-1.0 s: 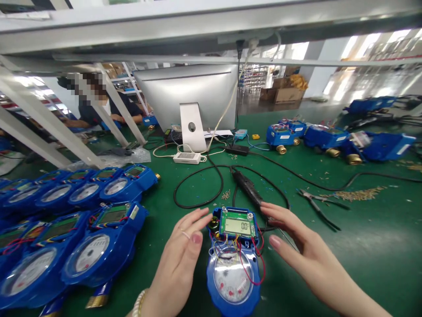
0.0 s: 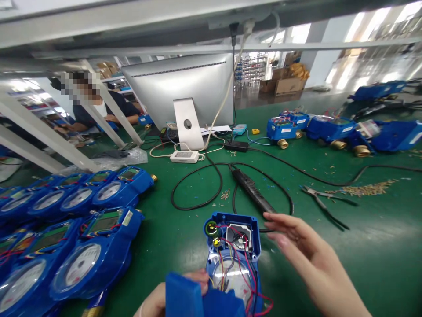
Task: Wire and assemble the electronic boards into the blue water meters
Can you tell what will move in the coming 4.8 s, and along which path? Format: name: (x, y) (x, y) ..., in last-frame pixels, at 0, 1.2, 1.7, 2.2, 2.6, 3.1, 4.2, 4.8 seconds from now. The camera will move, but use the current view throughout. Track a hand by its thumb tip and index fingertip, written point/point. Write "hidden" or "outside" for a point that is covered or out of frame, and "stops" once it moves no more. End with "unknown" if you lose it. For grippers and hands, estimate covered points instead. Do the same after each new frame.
blue water meter body: (233, 262) (237, 288) (226, 209) (223, 200) (228, 251) (222, 259) stops
LCD circuit board in blue holder: hidden hidden (152, 254) (151, 250) (171, 212) (198, 205) (173, 214) (179, 223)
right hand: (278, 234)/(272, 217) (243, 303)/(239, 267) (219, 247)/(225, 217) (215, 232)/(227, 205) (224, 234)/(226, 242) (252, 216)/(251, 215) (212, 234)/(208, 243) (294, 204)/(293, 188)

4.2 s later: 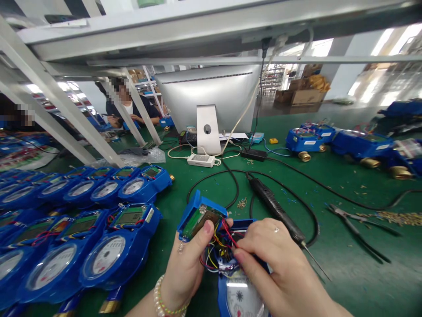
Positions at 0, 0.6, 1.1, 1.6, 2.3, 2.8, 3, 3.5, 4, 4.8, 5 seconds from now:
LCD circuit board in blue holder: (201, 218) (205, 228) (206, 230) (207, 232) (205, 233) (201, 236) stops
cutting pliers with dark handles: (353, 225) (353, 225) (377, 226) outside (259, 238) (253, 242) stops
left hand: (213, 222)/(223, 217) (221, 239)/(224, 248) unknown
right hand: (242, 246)/(237, 255) (329, 225)/(325, 207) (377, 230)/(390, 218) outside/(402, 230) (268, 248)/(263, 217) (267, 256)/(261, 225) (266, 256)/(260, 224) (268, 253)/(261, 225) (271, 251)/(262, 224) stops

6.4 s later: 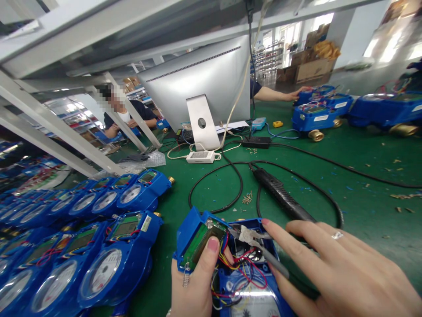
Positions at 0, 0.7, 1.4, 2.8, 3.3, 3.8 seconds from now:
left hand: (215, 238)/(221, 246) (213, 235)/(224, 252) (212, 239)/(218, 242) (215, 233)/(229, 257) (213, 233)/(230, 261) (215, 235)/(226, 253)

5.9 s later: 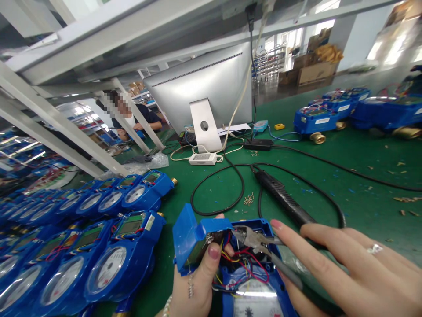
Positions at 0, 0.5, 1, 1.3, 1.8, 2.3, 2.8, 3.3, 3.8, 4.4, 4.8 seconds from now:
left hand: (215, 244)/(216, 224) (217, 243)/(216, 226) (215, 240)/(212, 224) (216, 240)/(212, 225) (217, 240)/(215, 228) (218, 240)/(216, 228) (222, 240)/(221, 231) (219, 238)/(216, 230) (218, 239)/(214, 228) (226, 238)/(220, 224) (221, 238)/(217, 232)

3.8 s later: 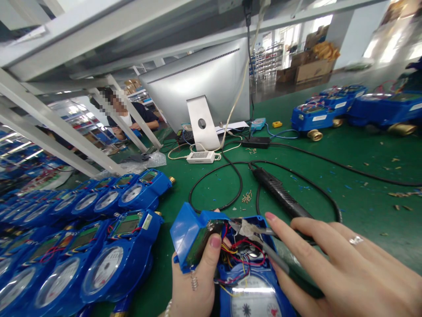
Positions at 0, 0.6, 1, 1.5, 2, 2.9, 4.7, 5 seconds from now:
LCD circuit board in blue holder: (197, 233) (196, 237) (199, 232) (201, 232) (200, 233) (203, 232) stops
cutting pliers with dark handles: (258, 237) (259, 237) (257, 238) (255, 240) (257, 239) (259, 239) hidden (393, 223)
left hand: (216, 236)/(212, 225) (223, 235)/(218, 222) (218, 236)/(215, 230) (215, 233)/(217, 228) (217, 237)/(215, 230) (217, 235)/(219, 236) (207, 232)/(217, 215) (204, 234)/(208, 208)

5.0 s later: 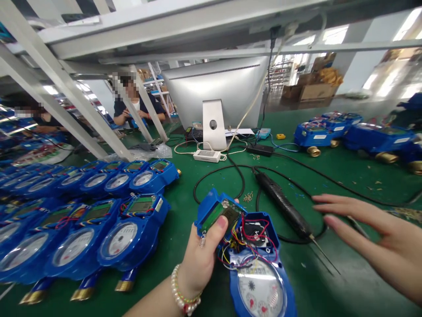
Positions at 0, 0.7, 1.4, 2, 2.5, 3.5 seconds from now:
LCD circuit board in blue holder: (219, 216) (213, 209) (226, 203) (224, 214) (224, 211) (222, 214)
left hand: (219, 217)/(221, 199) (215, 204)/(231, 215) (232, 202)/(240, 203) (231, 229)/(238, 214) (233, 207)/(243, 203) (219, 206)/(230, 207)
right hand: (329, 222)/(318, 208) (260, 210)/(266, 220) (262, 222)/(264, 236) (265, 240)/(271, 244) (264, 215)/(261, 221) (265, 209)/(263, 215)

